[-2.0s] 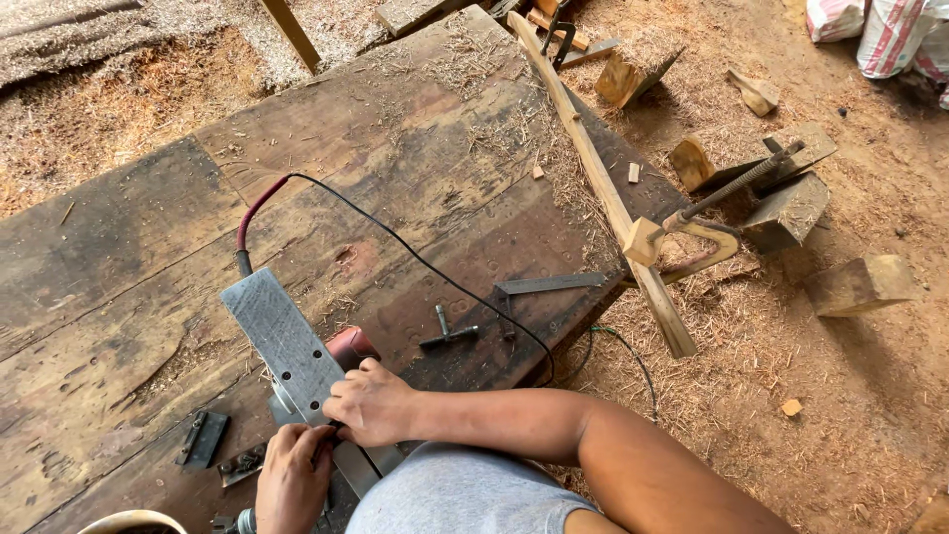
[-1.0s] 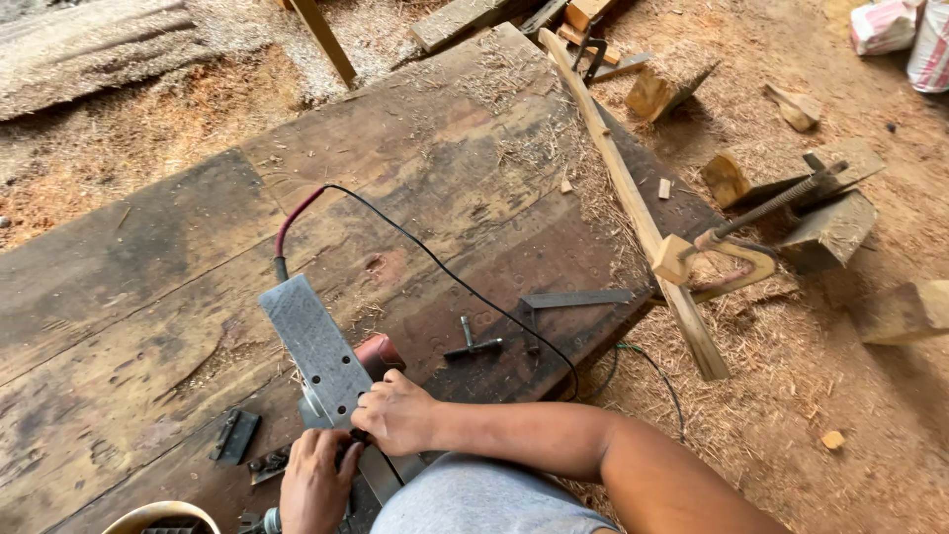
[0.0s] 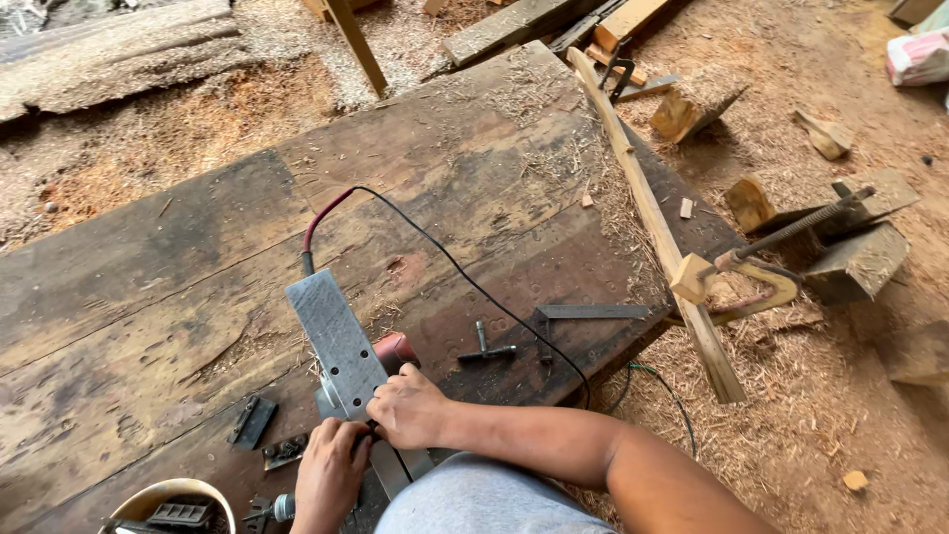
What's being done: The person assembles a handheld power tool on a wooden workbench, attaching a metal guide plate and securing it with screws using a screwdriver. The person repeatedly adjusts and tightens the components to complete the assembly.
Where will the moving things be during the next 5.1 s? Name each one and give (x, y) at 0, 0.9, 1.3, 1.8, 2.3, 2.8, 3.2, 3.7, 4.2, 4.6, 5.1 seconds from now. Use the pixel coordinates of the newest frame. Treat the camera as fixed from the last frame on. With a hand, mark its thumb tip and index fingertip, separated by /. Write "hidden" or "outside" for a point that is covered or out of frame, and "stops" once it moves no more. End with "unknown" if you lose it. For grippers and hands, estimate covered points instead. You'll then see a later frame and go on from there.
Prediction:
electric hand planer: (356, 378) (360, 377) (358, 375) (355, 374) (351, 375) (353, 375) (352, 379) (363, 389) (361, 389) (351, 397) (354, 397)
left hand: (368, 445)/(365, 431) (369, 436)/(368, 418) (367, 438)/(363, 420) (364, 437)/(361, 420) (368, 442)/(367, 427) (360, 444)/(364, 420) (360, 446)/(362, 429) (374, 447)/(368, 442) (368, 448)/(362, 449) stops
right hand: (382, 433)/(387, 420) (389, 425)/(389, 418) (385, 420)/(386, 417) (383, 422)/(386, 417) (387, 425)/(389, 421) (385, 424)/(389, 419) (384, 426)/(387, 423) (401, 428)/(393, 421) (385, 430)/(417, 421) (380, 439)/(396, 424) (385, 441)/(399, 424)

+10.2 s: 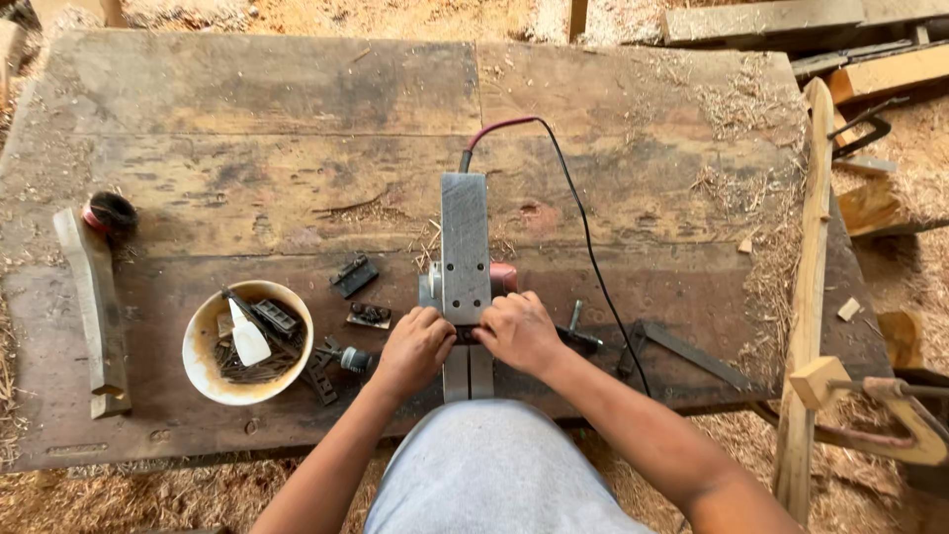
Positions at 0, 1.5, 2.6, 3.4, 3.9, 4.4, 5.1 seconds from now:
T-handle socket wrench: (574, 331) (562, 329) (508, 346) (505, 352) (511, 347) (493, 354) (469, 354)
left hand: (453, 340)/(450, 337) (419, 339)/(417, 302) (422, 339)/(414, 301) (423, 345)/(415, 303) (422, 343)/(416, 303) (428, 342)/(416, 304) (453, 348)/(410, 300)
right hand: (479, 336)/(490, 333) (563, 354)/(559, 328) (489, 360)/(487, 332) (488, 361)/(485, 336) (503, 355)/(507, 325) (488, 358)/(485, 340) (470, 351)/(466, 339)

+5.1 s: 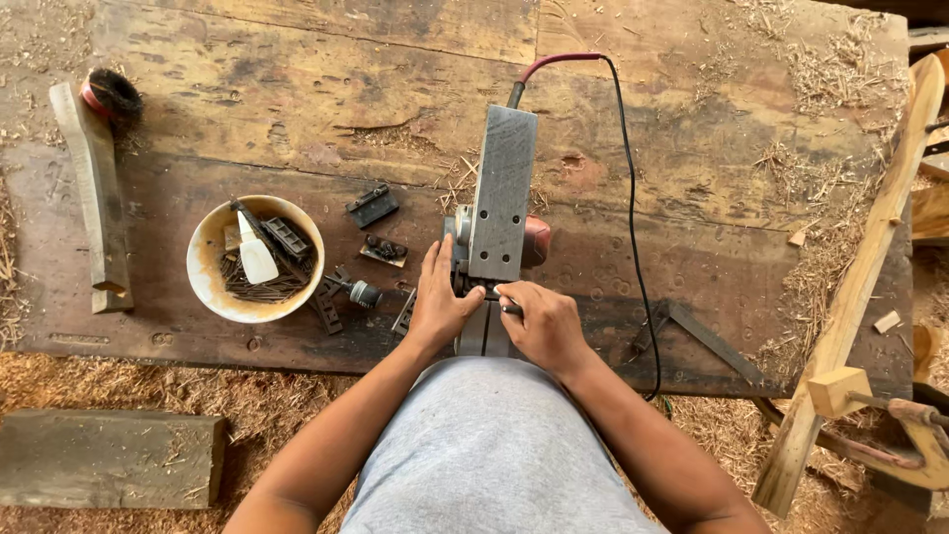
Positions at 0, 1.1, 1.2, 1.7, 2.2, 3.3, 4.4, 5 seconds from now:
T-handle socket wrench: (509, 306) (545, 304) (537, 305) (540, 307) (516, 312) (555, 307) (558, 306) (526, 312)
right hand: (505, 300)/(503, 286) (533, 300)/(524, 286) (530, 301)/(521, 287) (530, 302)/(531, 282) (504, 306)/(502, 287) (538, 309)/(535, 282) (548, 309)/(555, 282) (514, 308)/(512, 290)

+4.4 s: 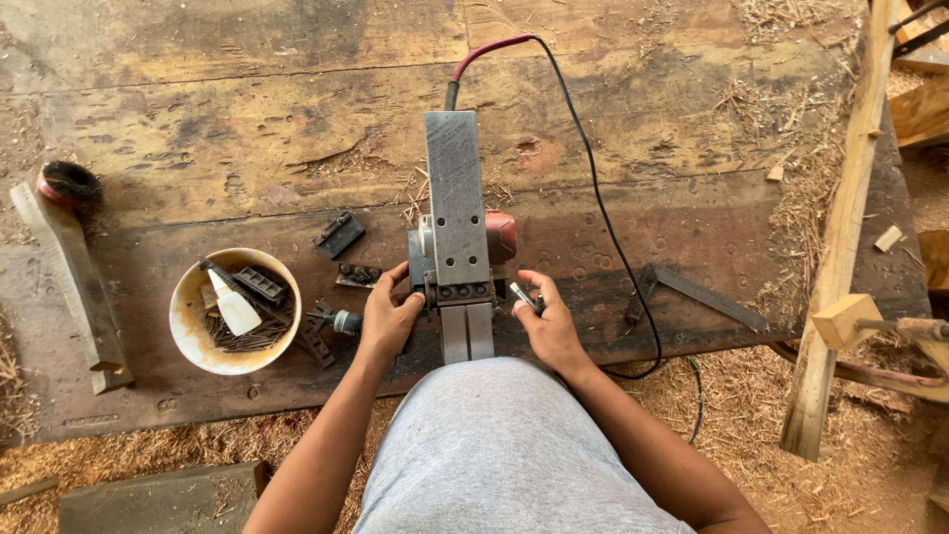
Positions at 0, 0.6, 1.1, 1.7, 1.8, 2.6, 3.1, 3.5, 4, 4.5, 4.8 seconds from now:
T-handle socket wrench: (528, 300) (489, 313) (473, 319) (515, 298) (513, 304) (489, 263) (498, 293) (494, 282) (489, 296) (480, 280) (472, 278)
left hand: (421, 294)/(410, 264) (454, 300)/(403, 260) (458, 300)/(406, 260) (463, 303)/(403, 256) (465, 302)/(405, 255) (473, 301)/(412, 254) (477, 301)/(414, 253) (477, 299)/(427, 250) (480, 297)/(430, 249) stops
right hand: (518, 304)/(522, 276) (477, 310)/(471, 293) (468, 314)/(463, 298) (502, 299)/(503, 282) (502, 308)/(503, 292) (506, 273)/(497, 292) (504, 295)/(500, 289) (499, 288)/(501, 271) (479, 296)/(470, 286) (484, 285)/(473, 296) (475, 293)/(476, 296)

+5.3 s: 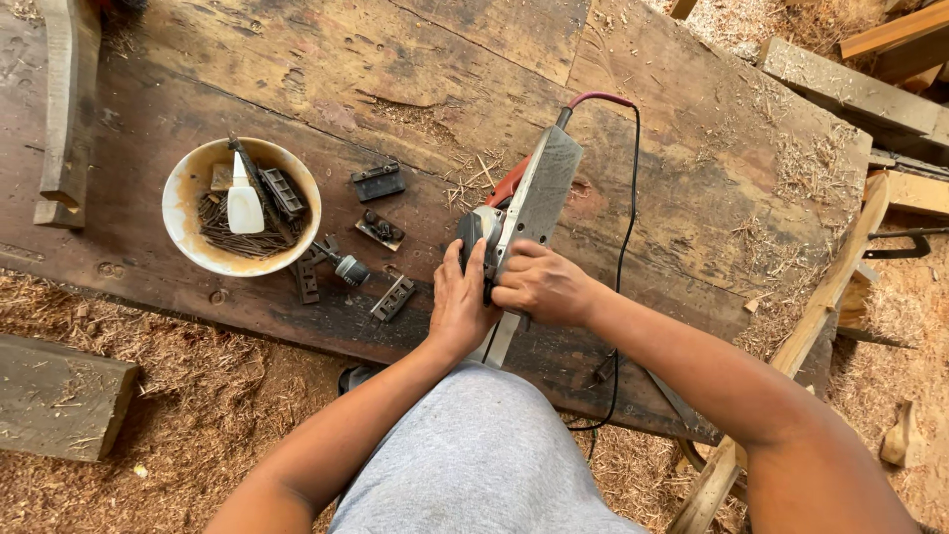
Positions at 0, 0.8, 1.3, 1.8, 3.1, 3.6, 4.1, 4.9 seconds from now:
T-handle socket wrench: (512, 289) (502, 289) (533, 313) (525, 295) (536, 310) (528, 329) (528, 315) (507, 291)
left hand: (497, 306)/(477, 241) (494, 303)/(473, 238) (495, 303)/(476, 240) (496, 302)/(476, 240) (493, 303)/(482, 244) (493, 303)/(485, 259) (485, 296)/(488, 252) (469, 275)/(490, 244)
right hand: (504, 296)/(505, 298) (504, 296)/(499, 279) (522, 304)/(523, 299) (510, 282)/(517, 285) (537, 308)/(533, 303) (529, 312)/(529, 310) (522, 307)/(529, 301) (512, 298)/(516, 305)

